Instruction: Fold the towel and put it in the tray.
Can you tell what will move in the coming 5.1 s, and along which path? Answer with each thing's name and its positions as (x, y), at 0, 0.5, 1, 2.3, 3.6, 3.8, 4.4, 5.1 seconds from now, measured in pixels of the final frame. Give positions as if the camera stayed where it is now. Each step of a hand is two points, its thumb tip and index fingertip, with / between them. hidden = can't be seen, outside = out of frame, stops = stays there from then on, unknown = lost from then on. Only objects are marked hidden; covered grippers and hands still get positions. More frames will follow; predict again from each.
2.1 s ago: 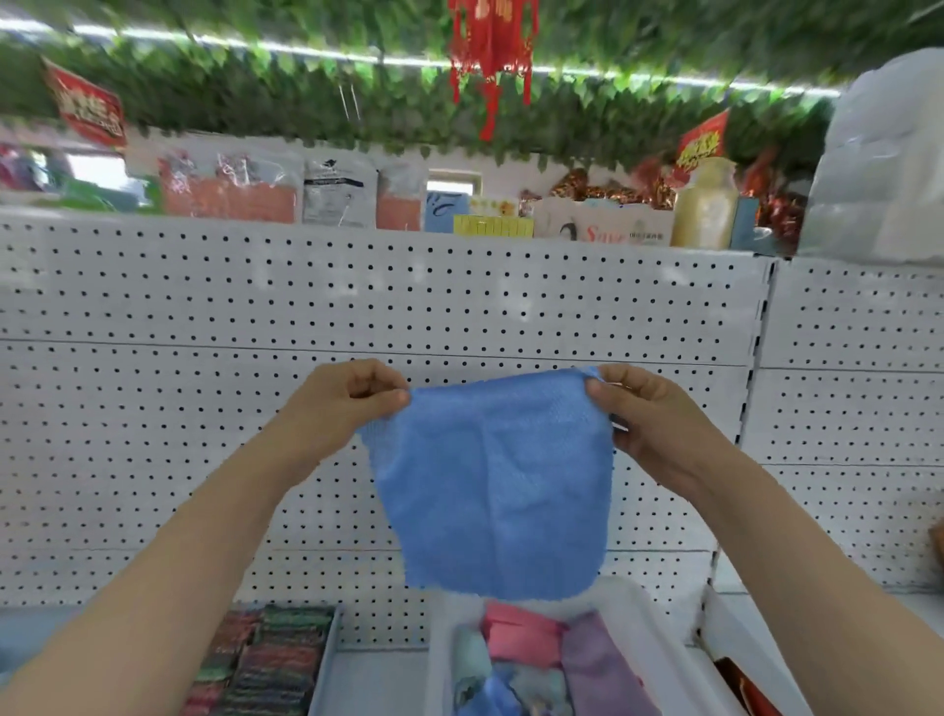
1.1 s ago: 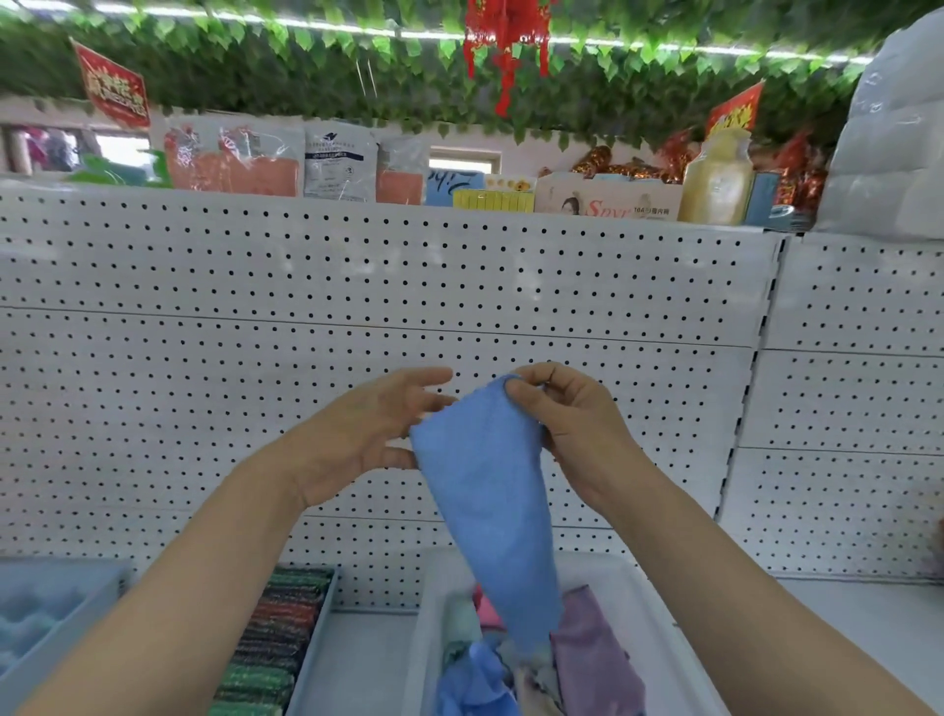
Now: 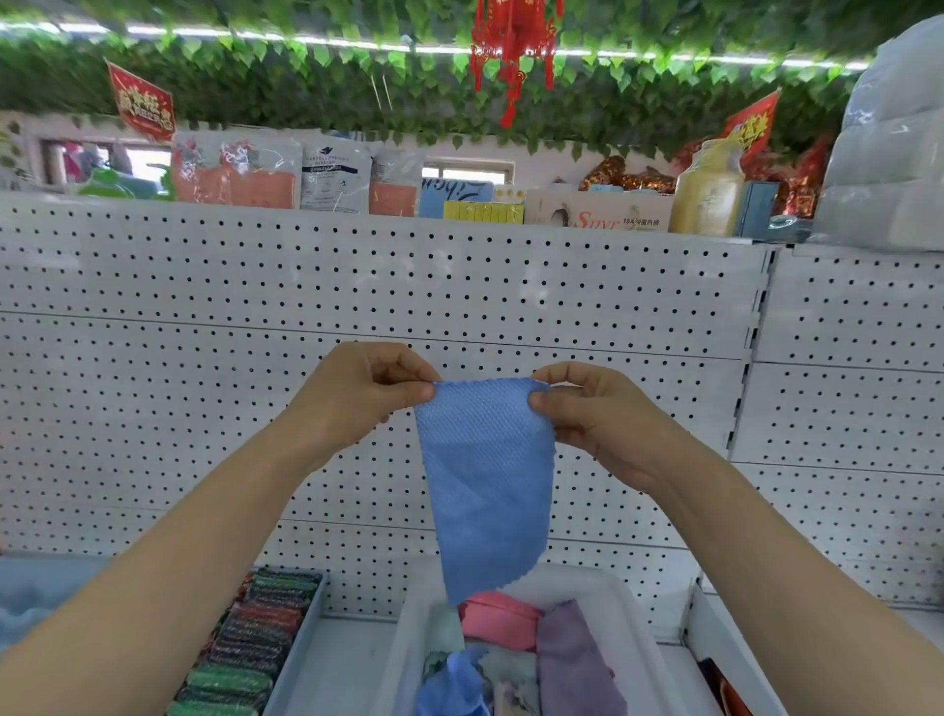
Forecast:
blue towel: (488, 480) (486, 537) (455, 498) (423, 538) (441, 485) (463, 476) (441, 484) (495, 502)
left hand: (429, 390)/(434, 385) (458, 404)/(469, 405) (449, 384)/(461, 363) (420, 398)/(411, 393) (437, 442)/(426, 427) (451, 456)/(439, 443) (423, 451)/(409, 449) (475, 478)/(478, 474)
right hand: (531, 404)/(525, 393) (499, 422)/(492, 404) (469, 406)/(467, 395) (421, 532)/(404, 522) (443, 435)/(439, 426) (458, 415)/(450, 424) (454, 488)/(468, 442) (493, 478)/(497, 472)

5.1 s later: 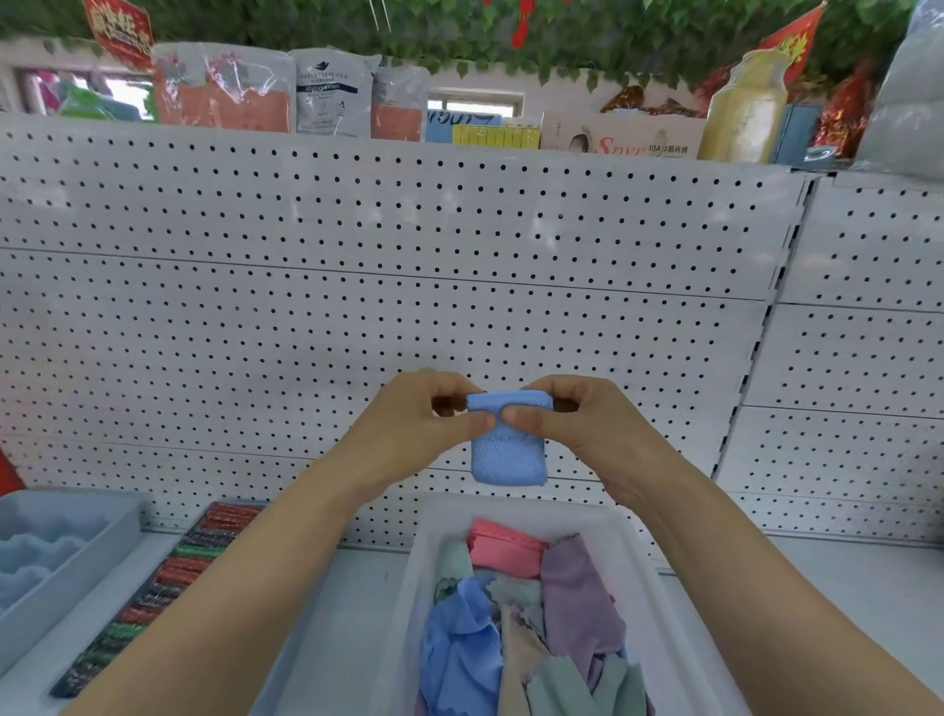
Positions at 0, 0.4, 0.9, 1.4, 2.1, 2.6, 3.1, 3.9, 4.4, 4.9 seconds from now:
blue towel: (509, 438) (535, 427) (532, 420) (343, 409) (68, 510) (148, 540) (137, 531) (118, 550) (96, 543) (102, 543)
blue-gray compartment tray: (41, 561) (41, 561) (41, 561) (41, 561) outside (95, 617) (134, 634) (85, 629) (69, 622) (72, 583)
left hand: (489, 415)/(492, 411) (505, 414)/(514, 395) (519, 416)/(527, 388) (330, 407)/(328, 379) outside (40, 559)/(55, 544) (80, 573)/(95, 555) (62, 566)/(78, 542) (49, 561)/(60, 541) (201, 483)/(187, 459)
right hand: (507, 415)/(511, 410) (536, 423)/(522, 404) (530, 422)/(522, 408) (339, 416)/(349, 410) (57, 521)/(61, 518) (140, 549)/(152, 553) (139, 542)/(146, 532) (136, 547)/(137, 548) (96, 547)/(107, 550) (300, 467)/(309, 457)

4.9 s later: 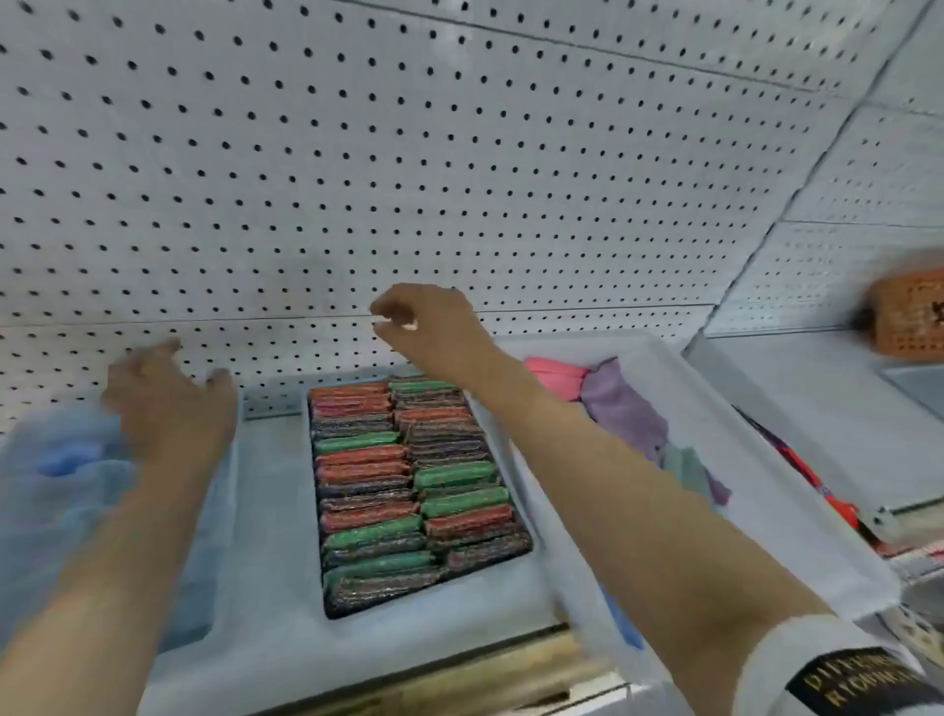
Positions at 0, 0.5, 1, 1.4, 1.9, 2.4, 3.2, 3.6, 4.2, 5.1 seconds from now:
blue towel: (567, 458) (568, 473) (634, 379) (606, 292) (580, 274) (619, 331) (612, 273) (620, 236) (636, 282) (617, 235)
left hand: (230, 363)/(183, 335) (520, 440)/(531, 406) (629, 292)/(605, 287) (570, 164)/(530, 152) (537, 118)/(540, 123) (605, 133)/(542, 107) (601, 102)/(593, 97) (571, 93)/(564, 95) (629, 86)/(605, 105) (657, 98)/(636, 82)
right hand: (382, 326)/(379, 312) (568, 418)/(595, 422) (650, 276)/(647, 273) (700, 210)/(696, 211) (660, 145)/(643, 134) (602, 186)/(622, 149) (696, 158)/(692, 140) (690, 118)/(692, 84) (629, 130)/(645, 106) (600, 281)/(579, 254)

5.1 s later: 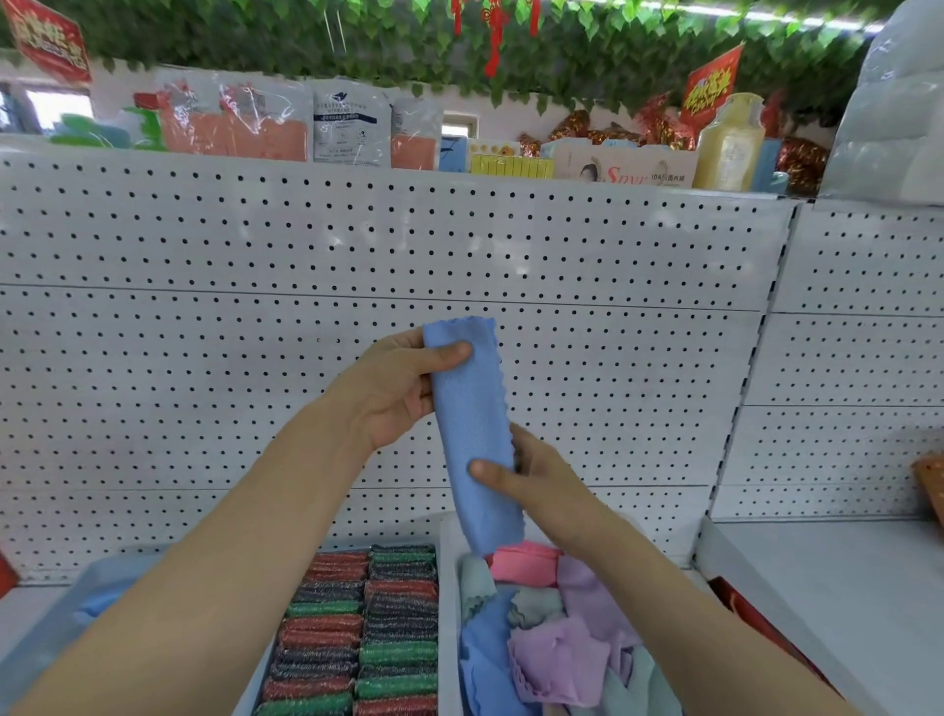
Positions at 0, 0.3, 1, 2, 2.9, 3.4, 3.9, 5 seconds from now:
blue towel: (475, 433) (463, 448) (447, 485) (484, 414) (458, 428) (486, 440) (507, 448) (495, 428)
left hand: (469, 351)/(476, 337) (456, 355)/(464, 344) (435, 385)/(440, 383) (474, 404)/(449, 407) (447, 404)/(425, 364) (463, 417)/(462, 428) (498, 430)/(498, 424) (459, 405)/(481, 412)
right hand: (467, 467)/(473, 444) (461, 577)/(464, 545) (459, 484)/(445, 472) (493, 367)/(485, 380) (474, 426)/(488, 365) (496, 419)/(493, 418) (509, 437)/(513, 421) (507, 421)/(490, 408)

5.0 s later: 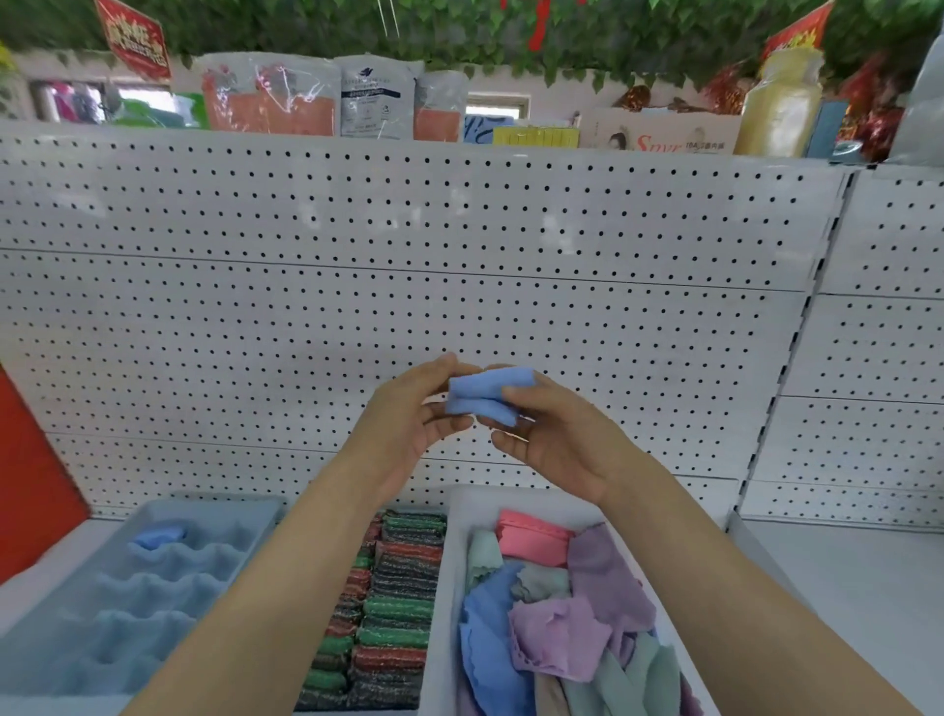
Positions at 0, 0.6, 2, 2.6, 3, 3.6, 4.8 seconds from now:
blue towel: (488, 396) (246, 423) (210, 535) (214, 522) stops
purple towel: (608, 579) (608, 579) (608, 579) (608, 579) (597, 576) (586, 568) (425, 410)
blue-gray compartment tray: (147, 605) (147, 605) (163, 614) (172, 591) stops
left hand: (453, 370)/(476, 378) (230, 413)/(239, 389) (131, 533)/(146, 510) (201, 514)/(179, 499) (478, 559)/(488, 524) (478, 591)/(493, 550) (427, 278)/(427, 285)
right hand: (500, 388)/(486, 376) (235, 421)/(251, 428) (214, 534)/(225, 537) (297, 447)/(307, 435) (590, 541)/(601, 531) (583, 527)/(592, 542) (451, 292)/(438, 290)

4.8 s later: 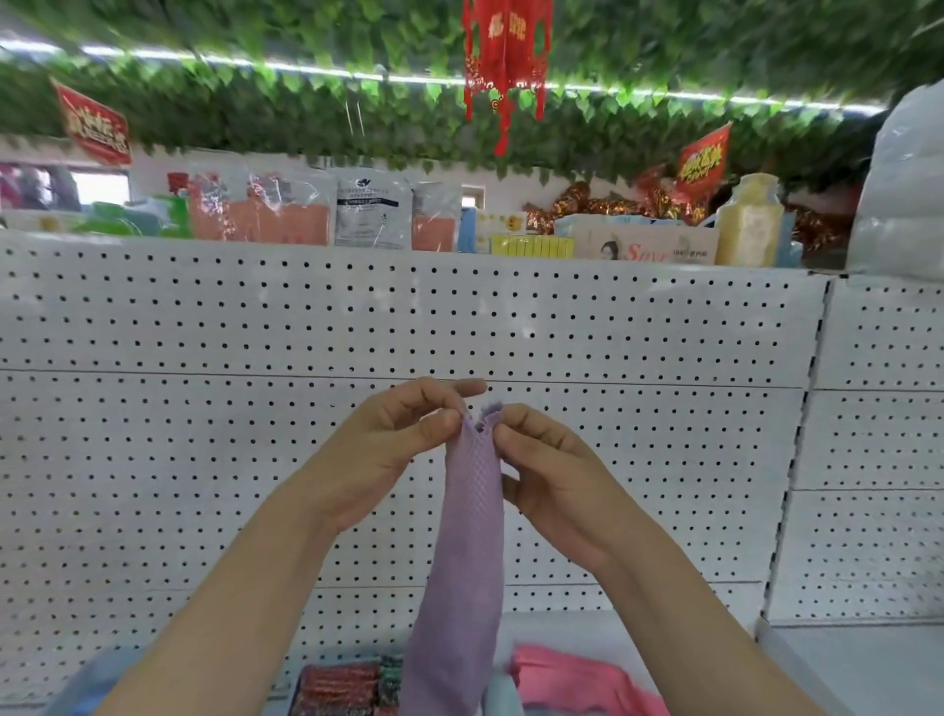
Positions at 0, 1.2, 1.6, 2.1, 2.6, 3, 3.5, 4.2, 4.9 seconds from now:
purple towel: (465, 568) (463, 528) (452, 542) (458, 565) (455, 483) (468, 498) (455, 519) (468, 548) (504, 509)
left hand: (468, 417)/(467, 423) (449, 404)/(448, 399) (451, 432)/(452, 426) (407, 471)/(411, 467) (427, 510)/(447, 507) (453, 495)/(454, 489) (441, 512)/(415, 464) (456, 516)/(454, 514) (492, 513)/(502, 506)
right hand: (492, 428)/(479, 428) outside/(468, 702) (453, 564)/(439, 549) (428, 548)/(420, 530) (452, 445)/(446, 427) (459, 447)/(455, 438) (460, 531)/(461, 491) (469, 511)/(470, 513) (507, 519)/(503, 485)

